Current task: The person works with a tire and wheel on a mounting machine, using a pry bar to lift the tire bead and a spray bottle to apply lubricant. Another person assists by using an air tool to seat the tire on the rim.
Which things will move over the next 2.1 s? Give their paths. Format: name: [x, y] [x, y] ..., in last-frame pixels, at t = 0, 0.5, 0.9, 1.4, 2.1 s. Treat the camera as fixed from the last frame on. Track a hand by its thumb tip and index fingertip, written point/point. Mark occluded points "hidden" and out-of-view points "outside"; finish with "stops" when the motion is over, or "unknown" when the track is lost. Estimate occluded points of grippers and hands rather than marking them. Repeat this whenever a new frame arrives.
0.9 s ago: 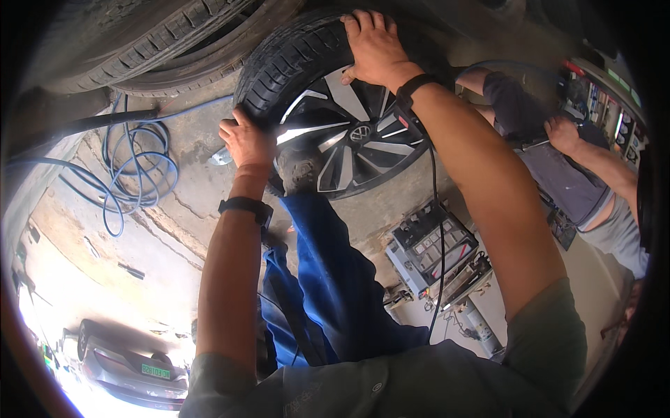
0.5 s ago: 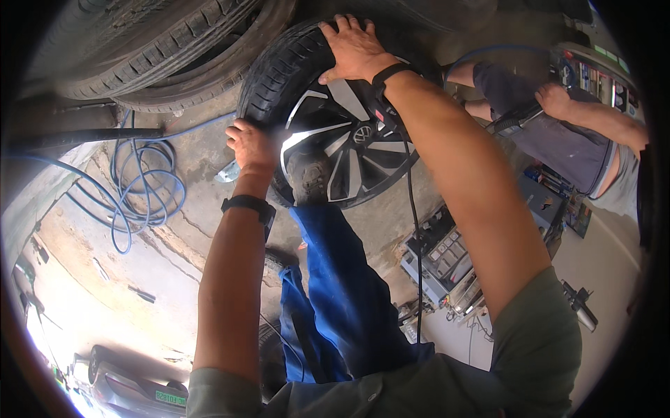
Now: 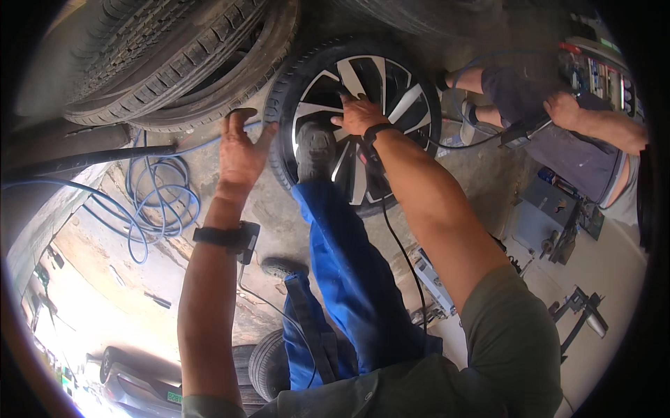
left hand: [267, 133]/[242, 119] [238, 369]/[231, 369] [262, 397]/[258, 395] [323, 312]/[319, 305] [274, 119]/[282, 119]
right hand: [333, 121]/[343, 99] [431, 292]/[431, 288] [436, 313]/[435, 307] [377, 234]/[375, 231] [349, 140]/[356, 143]

